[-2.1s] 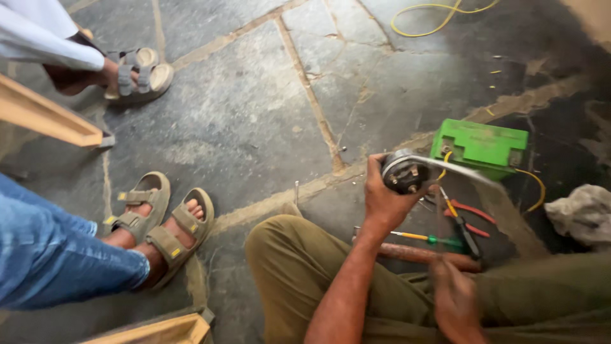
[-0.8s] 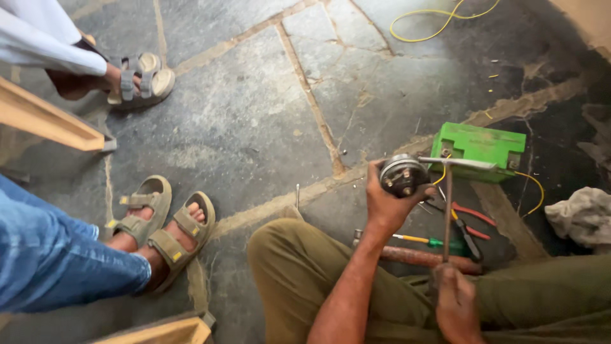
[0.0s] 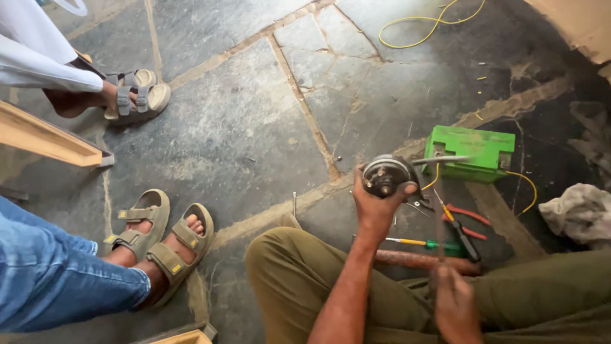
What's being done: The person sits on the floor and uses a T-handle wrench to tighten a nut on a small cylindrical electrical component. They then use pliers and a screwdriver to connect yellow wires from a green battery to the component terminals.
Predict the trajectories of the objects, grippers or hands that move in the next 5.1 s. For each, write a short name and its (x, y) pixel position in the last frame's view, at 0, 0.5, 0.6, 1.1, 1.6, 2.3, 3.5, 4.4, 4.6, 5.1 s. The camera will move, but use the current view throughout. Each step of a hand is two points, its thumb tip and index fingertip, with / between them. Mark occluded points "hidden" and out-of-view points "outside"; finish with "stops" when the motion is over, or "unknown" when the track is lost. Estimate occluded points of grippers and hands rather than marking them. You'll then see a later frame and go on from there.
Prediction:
round black electric horn: (388, 177) (378, 165) (381, 160) (400, 164) (396, 171) (402, 167) (396, 173) (394, 173) (387, 179) (387, 176)
metal T-handle wrench: (440, 210) (476, 211) (472, 210) (451, 216) (419, 212) (563, 300) (500, 203) (547, 225) (416, 211) (441, 207)
left hand: (418, 181)/(390, 160) (358, 167)/(370, 159) (370, 167)/(372, 157) (370, 162)/(397, 156) (363, 157)/(396, 158) (370, 158)/(396, 159) (369, 160)/(392, 159) (366, 165)/(386, 162) (364, 165)/(386, 161) (360, 166)/(387, 161)
right hand: (453, 271)/(440, 276) (466, 268)/(453, 284) (465, 270)/(452, 279) (452, 273)/(442, 273) (440, 270)/(436, 267) (452, 274)/(448, 271) (464, 273)/(457, 271) (460, 273)/(454, 267) (440, 267)/(434, 272) (439, 274)/(443, 268)

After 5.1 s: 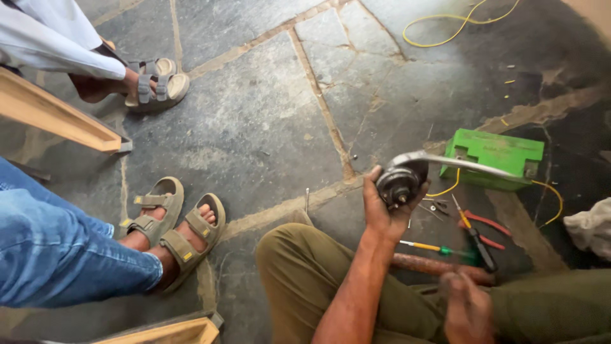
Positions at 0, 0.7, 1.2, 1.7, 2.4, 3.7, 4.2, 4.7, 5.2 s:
metal T-handle wrench: (455, 216) (429, 221) (467, 221) (539, 240) (513, 218) (529, 223) (481, 238) (468, 225) (428, 228)
left hand: (375, 169)/(403, 166) (374, 172)/(408, 164) (372, 171)/(402, 163) (367, 173)/(403, 164) (367, 167)/(412, 154) (377, 165)/(411, 155) (379, 164)/(411, 161) (377, 164)/(404, 161) (379, 171)/(407, 172)
right hand: (449, 285)/(453, 278) (445, 271)/(438, 270) (460, 280)/(452, 280) (471, 284)/(463, 284) (491, 276)/(476, 299) (493, 279)/(481, 275) (463, 285)/(469, 264) (455, 279)/(460, 259) (452, 274)/(455, 253)

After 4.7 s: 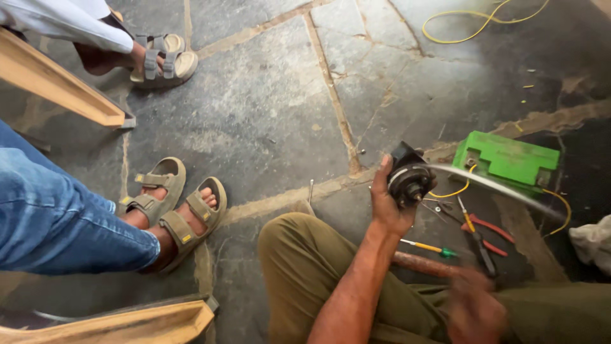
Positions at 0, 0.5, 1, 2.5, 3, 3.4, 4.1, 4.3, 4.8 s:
round black electric horn: (409, 177) (410, 188) (408, 189) (402, 182) (400, 187) (400, 177) (405, 176) (408, 174) (421, 175)
metal T-handle wrench: (475, 225) (433, 226) (437, 227) (433, 221) (427, 223) (441, 219) (469, 213) (510, 213) (452, 224)
left hand: (386, 158)/(414, 157) (388, 165)/(417, 168) (389, 166)/(412, 167) (379, 164)/(409, 164) (375, 163)/(414, 162) (370, 166)/(402, 157) (370, 165)/(415, 153) (369, 168)/(416, 157) (398, 167)/(420, 165)
right hand: (458, 277)/(464, 258) (454, 273)/(459, 252) (450, 281)/(453, 260) (455, 280)/(458, 260) (449, 279)/(452, 260) (459, 278)/(463, 259) (467, 274)/(470, 254) (485, 275)/(490, 253) (460, 276)/(465, 256)

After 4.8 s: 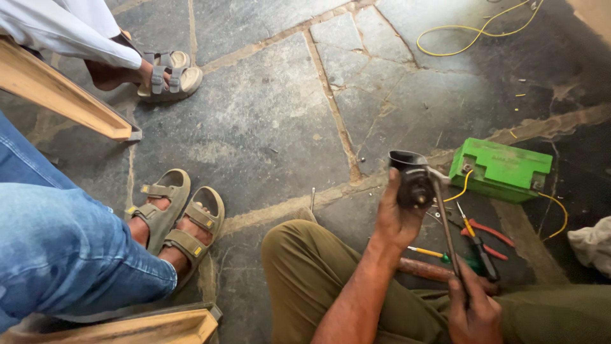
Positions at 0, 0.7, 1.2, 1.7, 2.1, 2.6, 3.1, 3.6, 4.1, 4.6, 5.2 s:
round black electric horn: (413, 181) (403, 196) (404, 198) (395, 202) (389, 200) (391, 197) (388, 193) (391, 191) (393, 188) (409, 188) (415, 186)
metal T-handle wrench: (446, 227) (437, 232) (439, 230) (429, 233) (418, 235) (440, 226) (493, 234) (558, 255) (483, 233) (467, 222) (580, 246)
left hand: (391, 173)/(413, 170) (369, 175)/(408, 176) (366, 177)/(411, 174) (360, 177)/(394, 173) (360, 177)/(392, 175) (351, 183)/(400, 176) (344, 182)/(394, 176) (346, 178)/(394, 174) (361, 173)/(395, 166) (374, 185)/(408, 164) (373, 187)/(410, 165)
right hand: (455, 279)/(459, 259) (448, 279)/(450, 261) (458, 281)/(461, 261) (449, 287)/(451, 265) (445, 290)/(447, 267) (455, 285)/(459, 262) (470, 290)/(478, 269) (479, 296)/(486, 276) (475, 296)/(473, 276) (467, 289)/(472, 266) (471, 296)/(476, 275)

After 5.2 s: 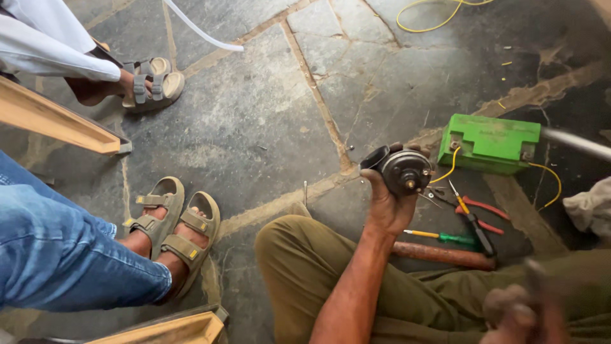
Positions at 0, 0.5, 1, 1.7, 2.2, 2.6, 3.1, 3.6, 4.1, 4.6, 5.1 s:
round black electric horn: (403, 171) (393, 173) (395, 172) (399, 174) (394, 177) (388, 184) (391, 179) (394, 176) (399, 176) stops
metal T-handle wrench: (573, 215) (482, 211) (472, 203) (466, 208) (437, 203) (436, 208) (451, 201) (490, 206) (540, 218) (563, 234) (495, 239)
left hand: (361, 177)/(397, 150) (354, 174)/(387, 150) (351, 167)/(380, 154) (369, 174)/(389, 157) (368, 177)/(388, 159) (367, 177)/(386, 160) (366, 175)/(384, 160) (369, 176)/(384, 161) (372, 174)/(387, 164) stops
right hand: (468, 274)/(472, 254) (474, 270)/(479, 247) (466, 263)/(473, 245) (463, 266)/(469, 243) (454, 261)/(457, 238) (457, 260)/(462, 239) (462, 265)/(463, 243) (475, 274)/(481, 254) (480, 274)/(487, 255) (465, 271)/(467, 250) (461, 268)/(466, 246)

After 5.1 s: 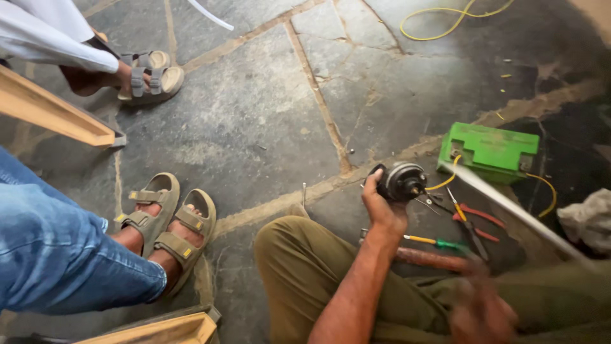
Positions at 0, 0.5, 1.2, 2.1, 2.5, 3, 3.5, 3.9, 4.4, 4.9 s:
round black electric horn: (402, 182) (396, 176) (393, 175) (480, 209) (490, 227) (444, 183) (429, 172) (427, 171) (429, 174) (423, 174)
metal T-handle wrench: (496, 244) (443, 206) (549, 218) (548, 201) (552, 190) (563, 217) (579, 310) (597, 274) (582, 253) (480, 217)
left hand: (377, 172)/(386, 167) (373, 181)/(388, 164) (368, 180)/(383, 163) (449, 188)/(483, 199) (469, 226)/(476, 209) (468, 213)/(440, 183) (450, 191)/(417, 171) stops
right hand: (461, 272)/(467, 250) (454, 266)/(457, 245) (491, 279)/(493, 254) (490, 250)/(520, 230) (505, 250)/(521, 232) (513, 274)/(520, 257) (504, 290)/(517, 266) (508, 300)/(520, 269) (497, 291)/(501, 267) (464, 275)/(469, 258)

